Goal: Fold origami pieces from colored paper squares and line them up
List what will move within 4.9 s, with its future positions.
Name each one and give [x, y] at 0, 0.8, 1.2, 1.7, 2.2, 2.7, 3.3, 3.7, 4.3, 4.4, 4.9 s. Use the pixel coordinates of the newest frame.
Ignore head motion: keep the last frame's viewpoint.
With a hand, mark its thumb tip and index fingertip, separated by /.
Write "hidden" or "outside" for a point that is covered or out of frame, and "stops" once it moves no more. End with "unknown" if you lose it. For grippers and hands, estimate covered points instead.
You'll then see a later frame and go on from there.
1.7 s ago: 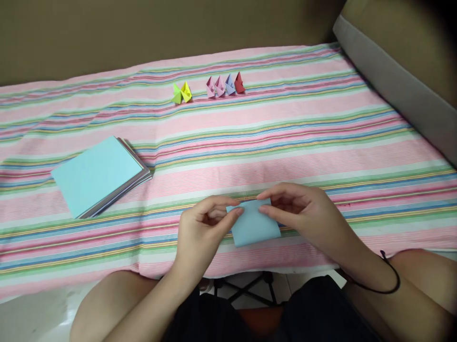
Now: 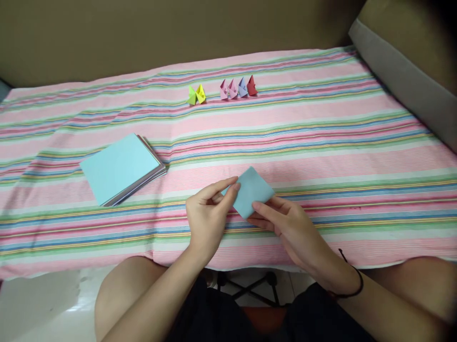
right hand: [253, 202]/[247, 198] [255, 200]/[254, 203] [257, 202]/[260, 210] [262, 195]/[262, 204] [268, 192]/[267, 199] [261, 198]/[252, 198] [251, 206]/[252, 216] [248, 213]/[243, 215] [249, 215]/[244, 221] [247, 219]/[243, 223] [252, 214]/[255, 213]

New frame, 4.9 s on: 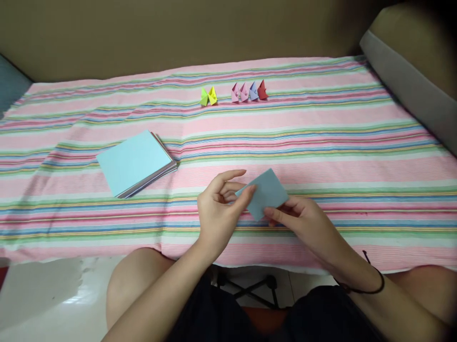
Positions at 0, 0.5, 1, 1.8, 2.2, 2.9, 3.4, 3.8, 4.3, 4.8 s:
light blue paper sheet: [264, 194] [275, 182] [273, 193] [261, 188] [270, 184] [276, 185] [261, 189] [264, 191] [270, 190] [273, 186]
left hand: [256, 186]/[244, 173] [273, 202]/[263, 206] [272, 212]/[265, 212] [265, 210]/[262, 206] [255, 206]/[252, 199] [267, 203]/[271, 205] [270, 212]/[267, 212] [268, 215]/[265, 218] [258, 213]/[256, 216] [247, 214]/[243, 210]
right hand: [262, 211]/[263, 212] [273, 198]/[273, 203] [271, 211]/[281, 218] [273, 205]/[276, 218] [282, 203]/[288, 217] [280, 202]/[279, 212] [274, 206]/[277, 219] [270, 210]/[269, 218] [278, 208]/[280, 214] [280, 208]/[279, 210]

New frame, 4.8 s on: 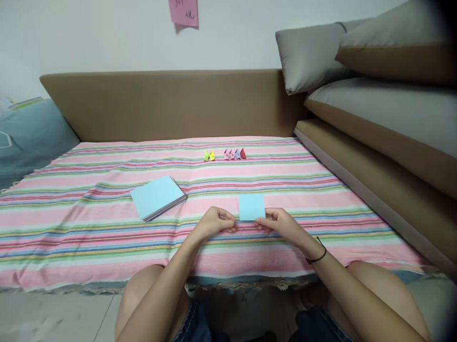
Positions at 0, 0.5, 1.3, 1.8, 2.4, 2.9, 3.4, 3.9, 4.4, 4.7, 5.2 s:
light blue paper sheet: [251, 207] [242, 208] [257, 224] [264, 216] [266, 215] [262, 215] [264, 224] [259, 229] [268, 222] [259, 223] [263, 219]
left hand: [237, 225]/[235, 224] [243, 215]/[235, 213] [249, 214]/[243, 224] [259, 223]/[246, 212] [254, 221]/[253, 219] [256, 223]/[253, 226] [256, 221]/[253, 224] [261, 229]/[256, 232] [254, 221]/[250, 221] [258, 221]/[253, 223] [262, 221]/[254, 204]
right hand: [256, 219]/[258, 224] [258, 219]/[258, 224] [264, 219]/[275, 226] [272, 212]/[273, 214] [276, 212]/[276, 208] [265, 226]/[263, 218] [266, 220]/[260, 220] [260, 227]/[257, 229] [267, 221]/[265, 223] [265, 222]/[266, 231] [262, 222]/[265, 227]

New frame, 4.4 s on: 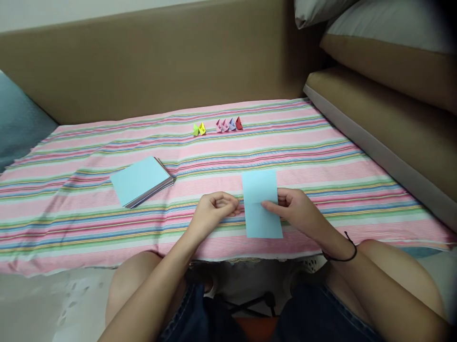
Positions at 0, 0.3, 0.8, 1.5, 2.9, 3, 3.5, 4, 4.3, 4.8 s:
light blue paper sheet: [261, 204] [251, 207] [255, 202] [257, 206] [250, 186] [250, 188] [252, 192] [252, 200] [250, 214] [260, 214]
left hand: [244, 205]/[241, 205] [248, 205]/[244, 207] [254, 205]/[246, 184] [262, 208]/[260, 189] [227, 193]/[220, 172] [227, 193]/[222, 178] [227, 193]/[227, 191] [243, 207]/[245, 205] [247, 212]/[247, 210] [225, 193]/[226, 196]
right hand: [260, 204]/[259, 206] [258, 206]/[259, 215] [253, 206]/[258, 210] [252, 208]/[257, 201] [276, 192]/[271, 183] [277, 192]/[272, 182] [277, 192]/[274, 189] [267, 203]/[263, 204] [256, 209]/[254, 211] [266, 202]/[268, 208]

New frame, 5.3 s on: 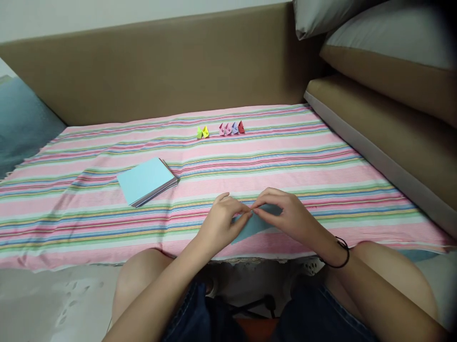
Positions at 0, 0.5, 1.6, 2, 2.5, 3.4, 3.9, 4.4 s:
light blue paper sheet: [253, 221] [248, 218] [270, 209] [257, 225] [268, 218] [250, 196] [251, 200] [252, 190]
left hand: [251, 213]/[253, 217] [241, 207]/[245, 211] [220, 197]/[221, 203] [251, 213]/[255, 214] [229, 196]/[232, 199] [242, 197]/[238, 183] [245, 198]/[248, 197] [231, 193]/[224, 176]
right hand: [258, 208]/[251, 211] [280, 197]/[281, 203] [280, 195]/[281, 201] [260, 210]/[258, 213] [274, 202]/[273, 207] [256, 202]/[261, 211] [264, 200]/[274, 208] [279, 188]/[273, 180]

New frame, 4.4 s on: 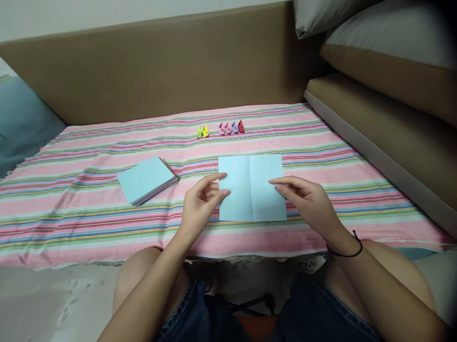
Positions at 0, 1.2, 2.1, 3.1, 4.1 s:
light blue paper sheet: [251, 188] [254, 200] [251, 190] [250, 204] [258, 198]
left hand: [230, 192]/[223, 175] [234, 198]/[236, 200] [238, 198]/[234, 178] [235, 190]/[238, 197] [242, 197]/[232, 184]
right hand: [278, 187]/[272, 179] [275, 192]/[273, 194] [268, 189]/[265, 189] [265, 206]/[257, 189] [274, 186]/[275, 170]

